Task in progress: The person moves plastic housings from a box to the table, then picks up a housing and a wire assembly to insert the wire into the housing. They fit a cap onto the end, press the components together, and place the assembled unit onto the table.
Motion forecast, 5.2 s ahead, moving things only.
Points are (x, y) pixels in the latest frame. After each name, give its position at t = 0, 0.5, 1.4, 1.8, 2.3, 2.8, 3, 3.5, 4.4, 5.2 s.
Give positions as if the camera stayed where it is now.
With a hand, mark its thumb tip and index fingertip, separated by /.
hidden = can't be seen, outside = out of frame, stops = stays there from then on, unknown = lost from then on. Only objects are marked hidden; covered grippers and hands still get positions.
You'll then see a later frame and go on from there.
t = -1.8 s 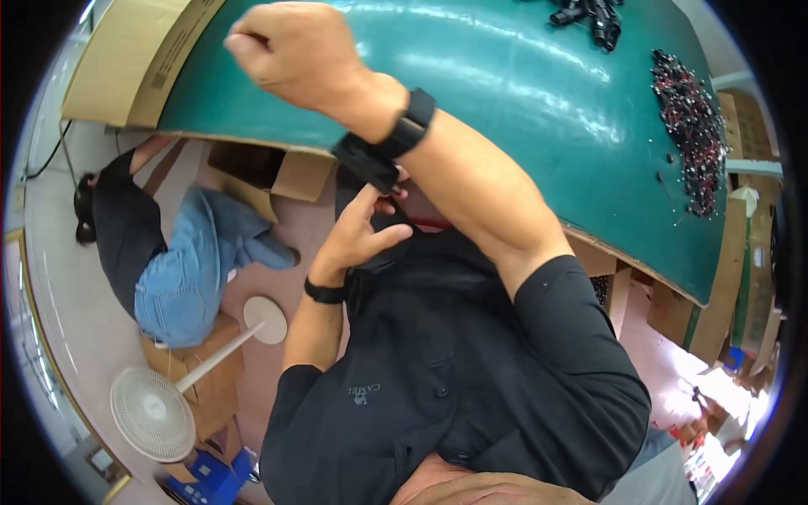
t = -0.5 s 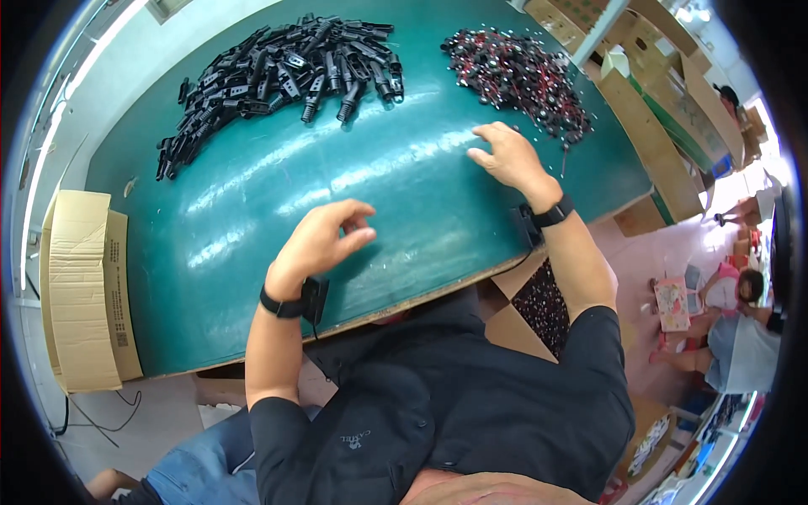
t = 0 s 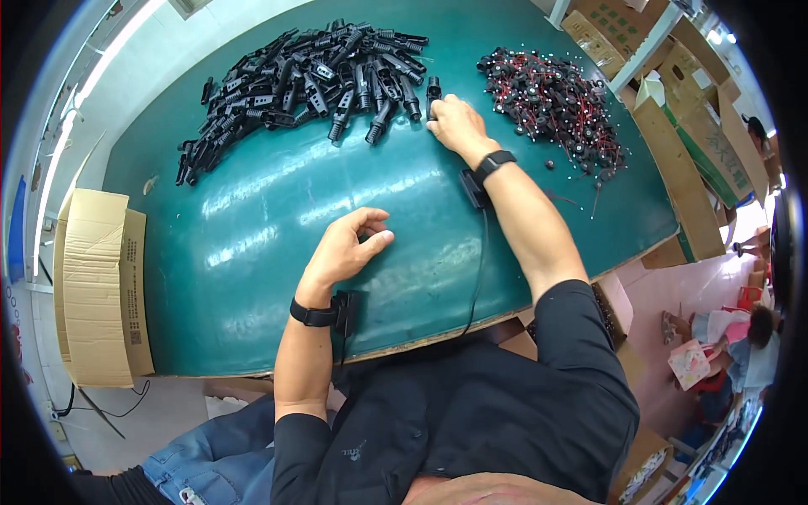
black ribbed plastic housing: (434, 97) (395, 247) (340, 267) (360, 264) (363, 264) (358, 263) (359, 266) (368, 270) hidden (367, 278)
round black cap with red wire: (549, 164) (549, 164) (551, 196) (484, 202) (415, 250) (426, 238) (431, 238) hidden hidden hidden
left hand: (389, 236)/(385, 218) (388, 245)/(370, 203) (342, 259)/(330, 227) (370, 269)/(362, 236) (378, 274)/(369, 246) (370, 272)/(362, 243) (372, 274)/(363, 246) (372, 283)/(366, 255) unknown
right hand: (430, 126)/(436, 115) (436, 259)/(427, 245) (548, 198)/(554, 180) (487, 206)/(484, 195) (426, 245)/(421, 234) (444, 236)/(433, 222) (448, 234)/(438, 222) (443, 253)/(427, 242) (440, 268)/(431, 251) (410, 279)/(400, 262)

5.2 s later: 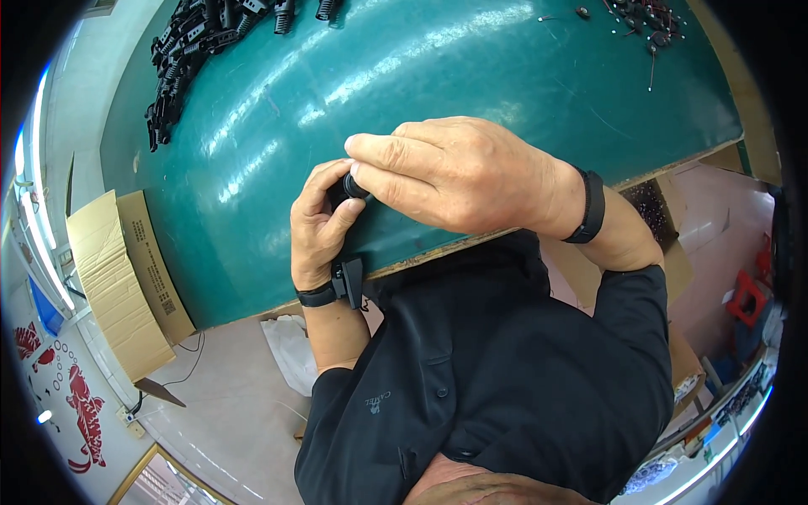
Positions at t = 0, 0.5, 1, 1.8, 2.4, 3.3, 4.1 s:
black ribbed plastic housing: (347, 188) (354, 182) (350, 186) (322, 190) (335, 185) (352, 181) (359, 182)
round black cap with red wire: hidden (367, 173) (363, 184) (354, 183) (348, 183) (382, 153) (390, 152)
left hand: (364, 201)/(350, 164) (366, 198)/(354, 160) (364, 202)/(347, 162) (348, 201)/(323, 165) (356, 199)/(332, 162) (368, 198)/(351, 163) (374, 199)/(357, 164)
right hand: (392, 187)/(366, 168) (404, 170)/(375, 157) (405, 177)/(374, 163) (379, 201)/(364, 182) (381, 184)/(364, 171) (393, 165)/(371, 141) (397, 161)/(381, 137)

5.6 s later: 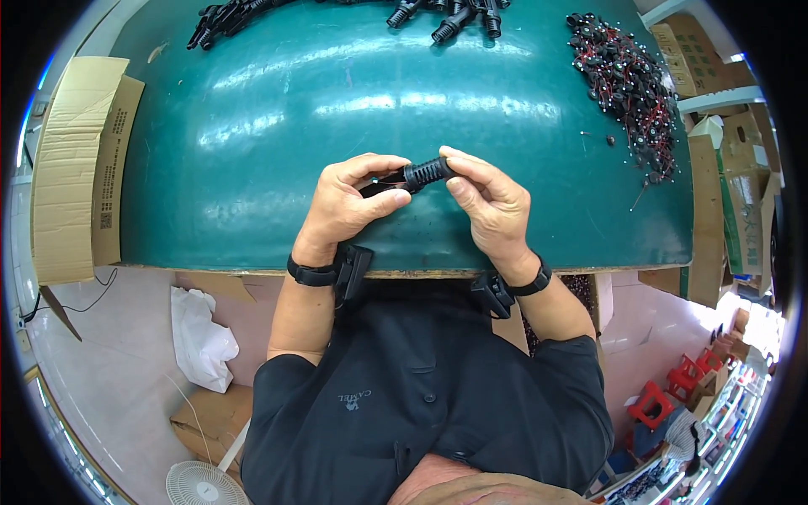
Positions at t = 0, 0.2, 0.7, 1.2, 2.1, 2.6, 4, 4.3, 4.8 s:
black ribbed plastic housing: (407, 178) (403, 175) (404, 175) (402, 176) (316, 181) (270, 166) (202, 143) stops
black ribbed plastic housing: (453, 24) (453, 24) (453, 24) (453, 24) (453, 24) (453, 24) (457, 112) (399, 170) (417, 175)
round black cap with red wire: (448, 165) (441, 160) (443, 160) (439, 162) (325, 182) (304, 159) (217, 121) stops
left hand: (406, 200)/(407, 166) (404, 196)/(403, 162) (405, 197)/(405, 162) (403, 198)/(403, 162) (295, 183)/(302, 174) (264, 185)/(265, 155) (211, 143)/(194, 116) (385, 171)/(390, 154) (407, 166)/(404, 151)
right hand: (450, 186)/(447, 162) (443, 187)/(444, 154) (444, 187)/(446, 150) (434, 189)/(440, 150) (430, 230)/(432, 196) (428, 226)/(431, 196) (465, 155)/(457, 118) (406, 218)/(396, 176) (445, 205)/(448, 174)

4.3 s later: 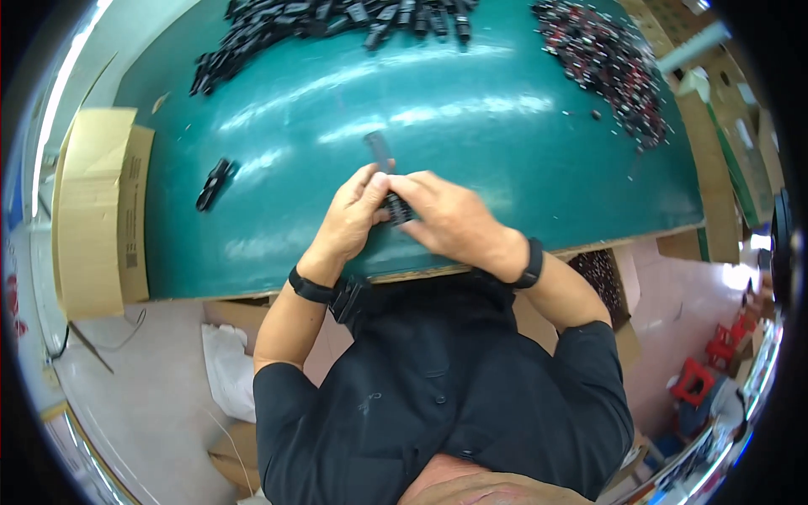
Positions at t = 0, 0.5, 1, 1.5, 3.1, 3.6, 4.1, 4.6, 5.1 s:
black ribbed plastic housing: (388, 178) (398, 180) (424, 193) (373, 189) (374, 206) (375, 211) (376, 214) (379, 214) (386, 209)
round black cap with red wire: (595, 115) (595, 115) (595, 115) (572, 108) (455, 180) (453, 213) (443, 214) (434, 217) (432, 203)
left hand: (379, 183)/(383, 168) (397, 175)/(394, 162) (420, 210)/(423, 173) (389, 205)/(377, 171) (388, 222)/(381, 183) (389, 226)/(382, 188) (386, 231)/(384, 191) (387, 231)/(388, 190) (394, 227)/(392, 186)
right hand: (407, 223)/(389, 185) (439, 204)/(436, 175) (489, 164)/(485, 147) (568, 111)/(567, 102) (468, 196)/(460, 175) (455, 230)/(445, 210) (443, 230)/(433, 214) (438, 232)/(425, 216) (432, 214)/(425, 194)

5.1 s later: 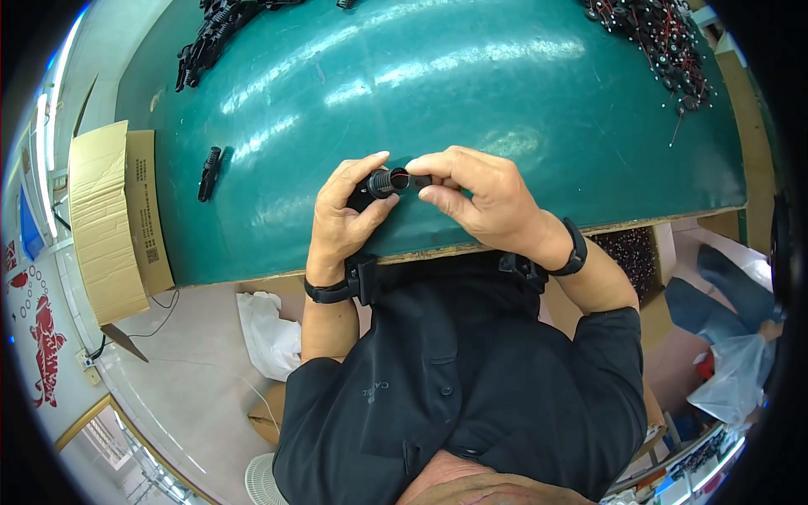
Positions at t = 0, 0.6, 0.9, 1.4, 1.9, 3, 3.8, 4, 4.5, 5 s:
black ribbed plastic housing: (377, 186) (392, 189) (395, 196) (399, 197) (399, 195) (404, 199) (406, 198) (406, 198) (403, 191) (401, 189)
round black cap with red wire: (422, 182) (432, 172) (433, 175) (438, 178) (438, 173) (443, 179) (444, 181) (443, 181) (439, 170) (436, 165)
left hand: (394, 201)/(385, 158) (405, 208)/(394, 171) (407, 214)/(399, 174) (406, 218)/(398, 177) (404, 209)/(393, 176) (408, 216)/(397, 179) (409, 214)/(400, 179) (410, 214)/(401, 179) (409, 210)/(394, 175) (410, 206)/(392, 171)
right hand: (426, 192)/(413, 171) (434, 188)/(426, 160) (433, 192)/(422, 164) (440, 190)/(429, 169) (437, 185)/(430, 167) (443, 188)/(434, 169) (447, 180)/(438, 171) (447, 181)/(439, 172) (434, 199)/(433, 160) (431, 206)/(432, 149)

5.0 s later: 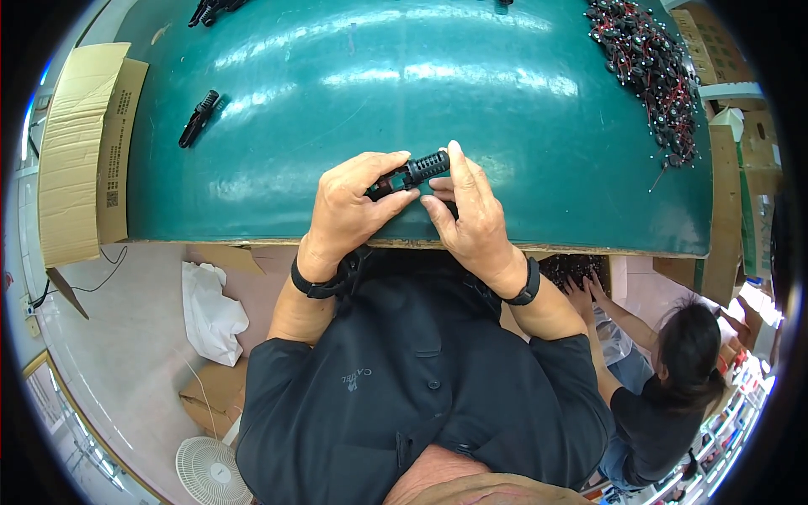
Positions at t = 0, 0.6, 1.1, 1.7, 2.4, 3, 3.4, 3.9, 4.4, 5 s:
black ribbed plastic housing: (408, 174) (414, 174) (318, 149) (291, 130) (210, 115) (198, 125) stops
black ribbed plastic housing: hidden hidden outside outside outside outside outside (393, 66) (363, 153) (366, 154)
round black cap with red wire: (446, 159) (452, 161) (329, 147) (312, 126) (222, 98) (213, 100) stops
left hand: (412, 193)/(405, 154) (417, 194)/(414, 153) (301, 151)/(303, 143) (278, 144)/(275, 133) (216, 130)/(196, 110) (309, 183)/(281, 151) (323, 188)/(302, 160) (333, 183)/(309, 142) (369, 174)/(363, 128) unknown
right hand: (431, 198)/(450, 143) (438, 196)/(450, 147) (432, 205)/(435, 163) (431, 203)/(430, 169) unknown

